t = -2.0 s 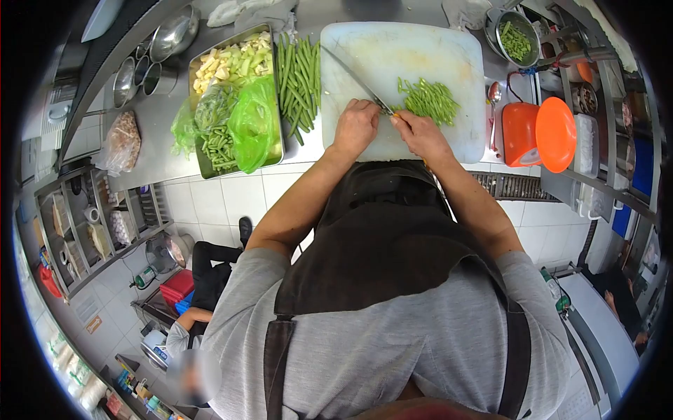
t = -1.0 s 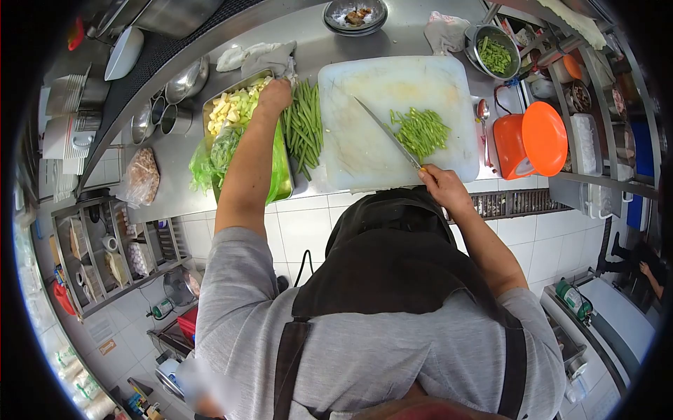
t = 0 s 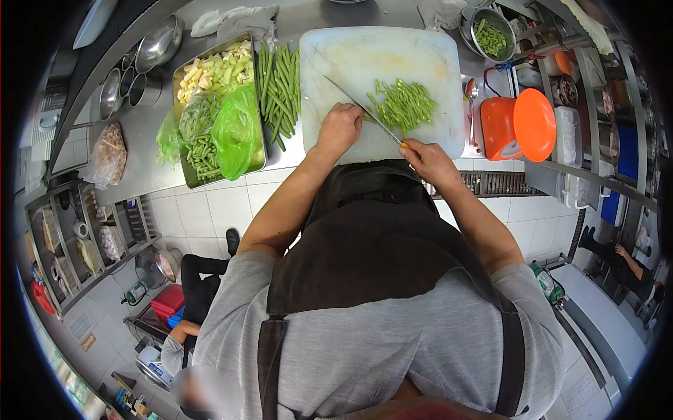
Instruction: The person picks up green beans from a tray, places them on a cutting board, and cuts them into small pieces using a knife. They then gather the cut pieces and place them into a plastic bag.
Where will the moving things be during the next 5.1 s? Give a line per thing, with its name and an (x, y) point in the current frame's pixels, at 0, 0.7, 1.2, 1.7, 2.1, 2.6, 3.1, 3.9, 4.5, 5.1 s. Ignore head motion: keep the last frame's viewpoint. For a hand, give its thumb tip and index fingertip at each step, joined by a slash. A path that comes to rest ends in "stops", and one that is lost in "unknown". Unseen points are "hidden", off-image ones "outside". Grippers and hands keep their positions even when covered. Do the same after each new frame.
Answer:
knife with yellow handle: (383, 126) (361, 106) (398, 102) (451, 112) (451, 124) (447, 123) (449, 137) stops
green plastic bag: (237, 131) (237, 131) (237, 131) (237, 131) (242, 132) (338, 46) (406, 38) (402, 34) (414, 38) (422, 46)
short green bean piece: hidden hidden hidden hidden hidden hidden hidden hidden (396, 22) (453, 32)
left hand: (358, 117)/(359, 115) (360, 119)/(361, 116) (367, 68)/(402, 78) (350, 108)/(355, 90) (230, 128)/(221, 123) (335, 22)/(328, 11) (407, 9)/(413, 4) (379, 30)/(383, 25) (396, 27)/(401, 19) (453, 32)/(461, 25)
right hand: (402, 149)/(404, 147) (376, 125)/(380, 123) (406, 122)/(401, 122) (451, 137)/(451, 134) (451, 153)/(456, 145) (448, 154)/(458, 143) (449, 172)/(458, 161) stops

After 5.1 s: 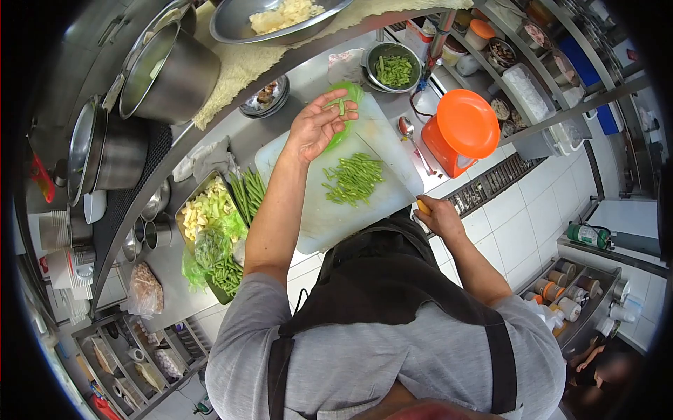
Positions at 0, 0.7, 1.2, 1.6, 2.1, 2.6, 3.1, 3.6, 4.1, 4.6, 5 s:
knife with yellow handle: (402, 184) (405, 192) (405, 185) (407, 185) (431, 186) (434, 184) (416, 189) (401, 207) (409, 167) (420, 172) (401, 191)
green plastic bag: (343, 113) (343, 113) (343, 113) (343, 113) (343, 113) (343, 113) (343, 113) (343, 113) (333, 118) (330, 121) (344, 111)
pile of sliced green beans: (353, 178) (353, 178) (353, 178) (353, 178) (353, 178) (343, 180) (353, 171) (338, 178) (337, 130) (333, 124) (341, 115)
left hand: (339, 107)/(345, 92) (382, 61)/(373, 48) (389, 84)/(393, 71) (368, 101)/(365, 91) (382, 154)/(380, 144) (373, 173)/(371, 161) (357, 178)/(334, 176) (344, 177)/(334, 172) (343, 113)/(335, 110) (306, 122)/(300, 124) (342, 108)/(335, 101)
right hand: (417, 212)/(418, 199) (416, 214)/(416, 199) (416, 217)/(417, 208) (419, 216)/(421, 208) (441, 214)/(443, 207) (444, 205)/(439, 194) (439, 209)/(433, 187) (423, 222)/(410, 202) (426, 186)/(416, 166) (450, 198)/(439, 177) (438, 212)/(421, 193)

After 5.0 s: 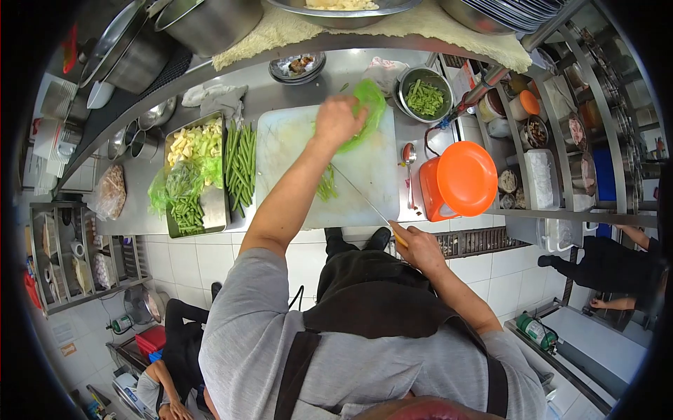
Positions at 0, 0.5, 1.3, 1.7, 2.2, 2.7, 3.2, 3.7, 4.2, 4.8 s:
knife with yellow handle: (375, 210) (391, 210) (393, 205) (393, 207) (395, 210) (397, 212) (397, 210) (402, 218) (411, 224) (386, 240)
left hand: (359, 109)/(356, 100) (326, 82)/(324, 81) (344, 81)/(340, 76) (379, 55)/(378, 49) (309, 40)/(293, 27) (290, 69)/(277, 69) (366, 135)/(363, 130) (353, 116)/(355, 106) (333, 158)/(334, 152) (321, 184)/(322, 170)
right hand: (401, 245)/(393, 220) (411, 257)/(410, 230) (414, 249)/(412, 223) (414, 251)/(411, 225) (414, 253)/(412, 227) (415, 253)/(412, 228) (419, 250)/(414, 227) (418, 252)/(415, 229) (420, 256)/(414, 231) (379, 267)/(390, 246)

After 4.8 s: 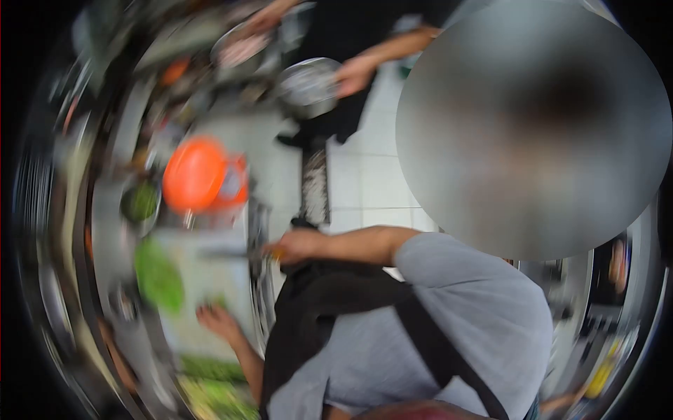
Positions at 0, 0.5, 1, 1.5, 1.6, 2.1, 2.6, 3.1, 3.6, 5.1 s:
knife with yellow handle: (254, 254) (236, 297) (188, 300) (230, 243) (236, 243) (208, 290) (207, 289) (205, 289) (208, 299) (206, 307)
pile of sliced green beans: hidden (158, 286) (154, 279) (152, 272) (152, 280) (160, 280) stops
small bunch of sliced green beans: (218, 302) (215, 301) (146, 285) hidden hidden hidden hidden hidden hidden hidden
green bean: hidden hidden hidden hidden hidden hidden (178, 368) (193, 337) stops
left hand: (215, 305)/(204, 304) (205, 306)/(193, 311) (139, 294)/(131, 292) (168, 266)/(168, 261) (167, 273)/(164, 267) (188, 371)/(187, 368) (187, 356)/(190, 362) (213, 321)/(209, 318) stops
right hand: (281, 262)/(262, 249) (261, 299)/(244, 286) (211, 307)/(195, 292) (263, 231)/(242, 226) (267, 225)/(244, 228) (229, 273)/(211, 280) (229, 277)/(210, 279) (217, 280)/(217, 272) (218, 285)/(219, 278) (212, 295)/(211, 290)

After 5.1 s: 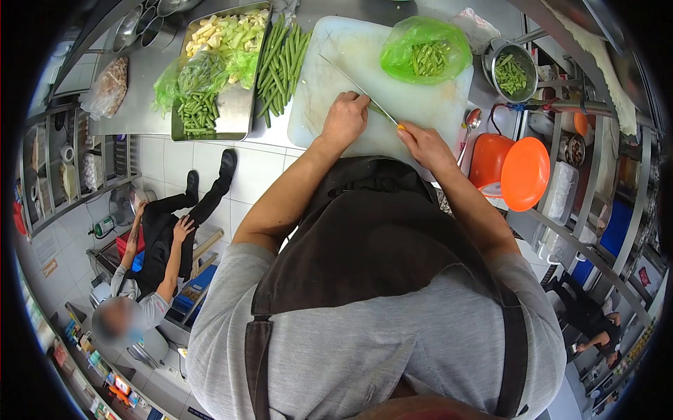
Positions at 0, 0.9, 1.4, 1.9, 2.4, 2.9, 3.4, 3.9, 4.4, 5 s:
knife with yellow handle: (381, 108) (381, 105) (372, 101) (369, 108) (398, 113) (396, 125) (394, 140) (387, 128) (378, 122) (367, 109)
green bean: (375, 109) (373, 106) (378, 105) (388, 104) stops
green bean: hidden hidden hidden (280, 60) (340, 88) (369, 114) (367, 114) (367, 114) (365, 112) (362, 110)
left hand: (362, 107)/(365, 104) (362, 107)/(365, 104) (362, 108)/(364, 105) (279, 66)/(275, 58) (315, 87)/(318, 81) (354, 105)/(358, 97) stops
right hand: (399, 131)/(399, 124) (399, 125)/(398, 126) (390, 121)/(390, 125) (391, 131)/(388, 129) (415, 138)/(411, 140) (415, 154)/(416, 151) (411, 168)/(412, 170) (404, 153)/(404, 151) (394, 144)/(393, 142) (380, 132)/(380, 133)

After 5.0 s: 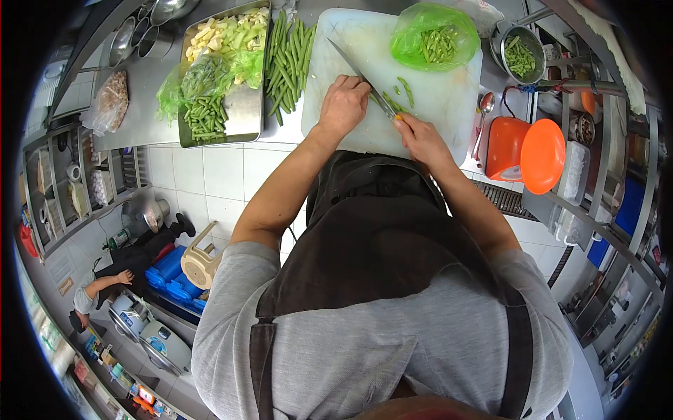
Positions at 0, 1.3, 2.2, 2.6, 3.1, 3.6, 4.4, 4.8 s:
knife with yellow handle: (381, 100) (408, 123) (396, 102) (388, 99) (386, 98) (381, 96) (378, 77) (391, 108)
green bean: (376, 101) (390, 107) (387, 106) (383, 102) (384, 101) (380, 99) (375, 93) hidden
left hand: (366, 94)/(367, 90) (373, 99)/(376, 94) (372, 99)/(377, 94) (373, 99)/(376, 96) (371, 100)/(375, 95) (368, 98)/(372, 93) (364, 97)/(369, 89) (277, 41)/(271, 40)
right hand: (397, 122)/(396, 123) (429, 152)/(429, 149) (410, 124)/(409, 117) (404, 124)/(403, 121) (402, 119)/(401, 113) (399, 116)/(396, 111) (392, 96)/(391, 95) (408, 135)/(411, 127)

